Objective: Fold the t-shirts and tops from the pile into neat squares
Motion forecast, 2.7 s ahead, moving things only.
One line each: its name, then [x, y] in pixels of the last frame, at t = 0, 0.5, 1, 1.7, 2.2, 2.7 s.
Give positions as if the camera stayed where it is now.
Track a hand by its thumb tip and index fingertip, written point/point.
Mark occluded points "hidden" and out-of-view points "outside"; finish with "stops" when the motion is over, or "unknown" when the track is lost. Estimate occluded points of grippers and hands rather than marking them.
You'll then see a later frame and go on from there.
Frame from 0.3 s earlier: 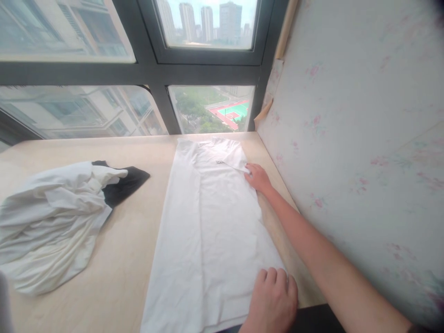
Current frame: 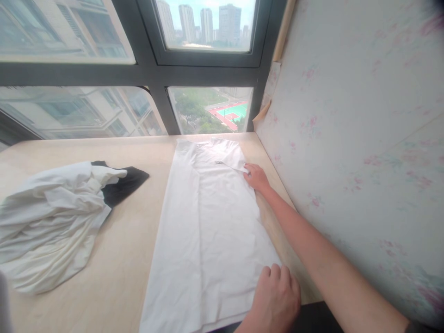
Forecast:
left hand: [296, 287]/[290, 289] [301, 289]/[295, 292] [303, 289]/[297, 294] [292, 292]/[295, 310] unknown
right hand: [245, 173]/[243, 167] [245, 173]/[243, 167] [245, 173]/[243, 167] [245, 171]/[243, 168] [239, 154]/[241, 155] [239, 157]/[240, 155]

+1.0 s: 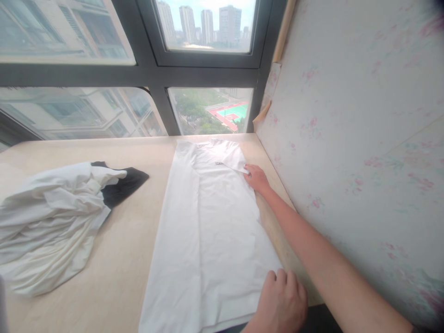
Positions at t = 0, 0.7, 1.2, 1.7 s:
left hand: [303, 292]/[297, 297] [292, 295]/[295, 313] unknown
right hand: [245, 174]/[243, 168] [245, 172]/[243, 169] [239, 155]/[241, 156] [239, 158]/[240, 156]

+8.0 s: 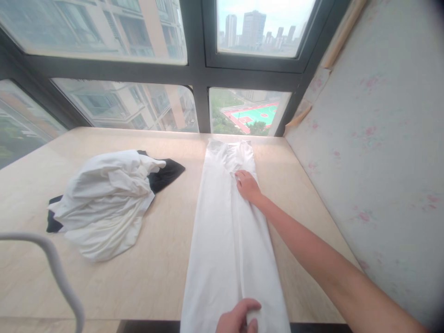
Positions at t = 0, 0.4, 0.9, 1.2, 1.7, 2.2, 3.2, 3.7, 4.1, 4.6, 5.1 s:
right hand: [240, 180]/[233, 176] [250, 233]/[244, 218] [274, 331]/[255, 302] [282, 326]/[257, 303] [290, 317]/[266, 308] [294, 320]/[268, 306] [264, 328]/[249, 322] [264, 322]/[251, 317] [258, 316]/[252, 315] [265, 319]/[257, 317] unknown

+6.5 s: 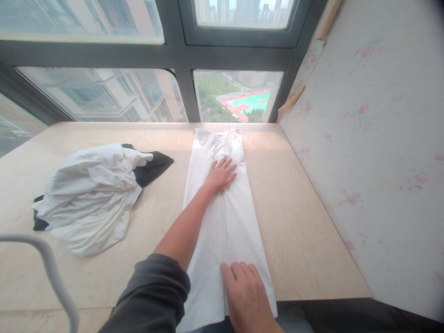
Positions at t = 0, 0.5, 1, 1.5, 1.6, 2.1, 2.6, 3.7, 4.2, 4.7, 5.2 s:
white t-shirt: [223, 218] [223, 218] [223, 219] [223, 218] [223, 219] [216, 221] [218, 222] [221, 224] [222, 229] [232, 252] [228, 223]
right hand: [237, 287]/[223, 276] [230, 280]/[223, 261] [233, 284]/[220, 276] [237, 282]/[223, 273] [242, 273]/[228, 258] [235, 288]/[225, 262] [259, 315]/[247, 298] [273, 294]/[262, 287] [280, 306]/[265, 299] [306, 290]/[293, 286] [258, 197]/[254, 192]

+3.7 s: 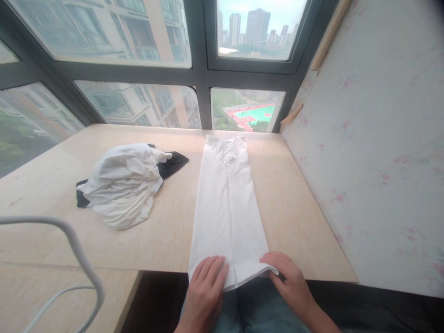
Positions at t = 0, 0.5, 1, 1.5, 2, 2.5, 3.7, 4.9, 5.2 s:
white t-shirt: [229, 211] [230, 215] [239, 226] [234, 212] [235, 210] [234, 210] [234, 210] [232, 204] [233, 204]
left hand: [213, 283]/[230, 269] [188, 295]/[199, 287] unknown
right hand: [270, 269]/[261, 263] [276, 278]/[264, 273] [295, 253]/[285, 252] [260, 193]/[257, 189] [254, 191]/[248, 183] [238, 203]/[236, 190] [283, 244]/[273, 228] [275, 234]/[261, 226] [273, 234]/[262, 228]

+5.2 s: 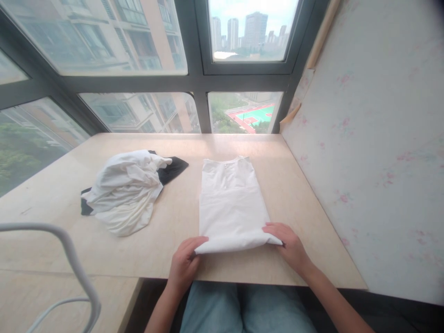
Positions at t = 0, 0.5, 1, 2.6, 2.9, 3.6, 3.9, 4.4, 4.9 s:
white t-shirt: [232, 208] [237, 234] [231, 206] [234, 219] [236, 220] [235, 218] [235, 217] [235, 217] [242, 213]
left hand: [194, 254]/[207, 242] [188, 264]/[192, 258] [205, 183]/[204, 188] [206, 232]/[196, 219] [206, 209]/[196, 199] [209, 209]/[203, 196] [207, 209]/[201, 196] [231, 211]/[223, 196] [203, 209]/[199, 199]
right hand: [275, 239]/[263, 232] [294, 256]/[285, 251] [251, 179]/[249, 177] [270, 218]/[270, 211] [265, 197]/[260, 189] [257, 191]/[255, 195] [260, 193]/[260, 183] [240, 205]/[245, 192] [259, 195]/[263, 185]

